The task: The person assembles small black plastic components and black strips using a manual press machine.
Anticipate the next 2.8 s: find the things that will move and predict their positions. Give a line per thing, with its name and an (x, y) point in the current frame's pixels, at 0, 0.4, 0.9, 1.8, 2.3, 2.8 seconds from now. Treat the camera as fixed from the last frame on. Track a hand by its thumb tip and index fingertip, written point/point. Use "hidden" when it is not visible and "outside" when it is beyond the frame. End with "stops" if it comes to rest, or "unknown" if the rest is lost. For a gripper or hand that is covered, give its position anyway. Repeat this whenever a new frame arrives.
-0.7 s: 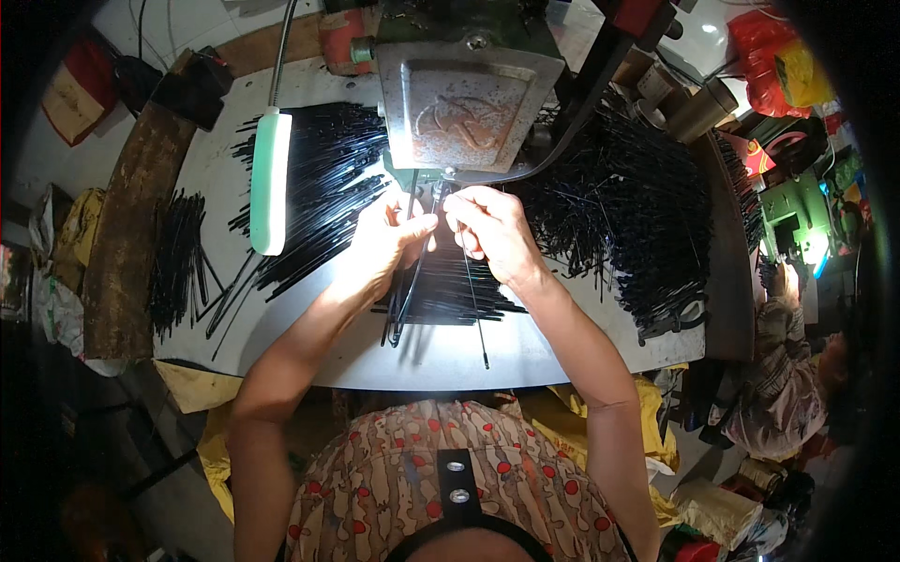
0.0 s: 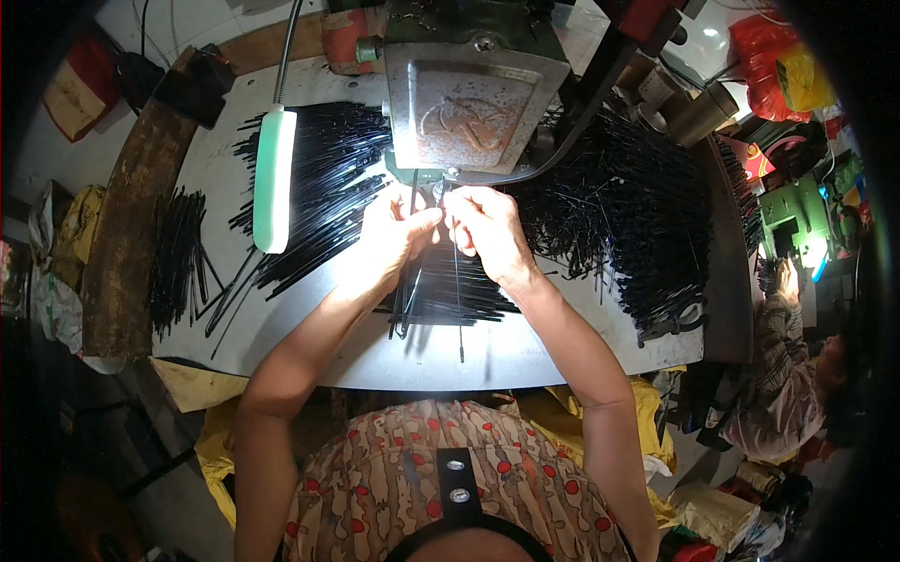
hinged black strip assembly: (409, 270) (406, 268) (408, 273) (250, 293) (235, 301) (235, 301)
left hand: (441, 210)/(426, 210) (441, 207)/(426, 209) (439, 202)/(425, 213) (273, 235)/(268, 224) (421, 238)/(423, 233) (424, 244)/(427, 237)
right hand: (452, 200)/(446, 211) (450, 197)/(444, 209) (448, 196)/(444, 208) (538, 234)/(539, 238) (556, 252)/(557, 257) (533, 252)/(529, 251)

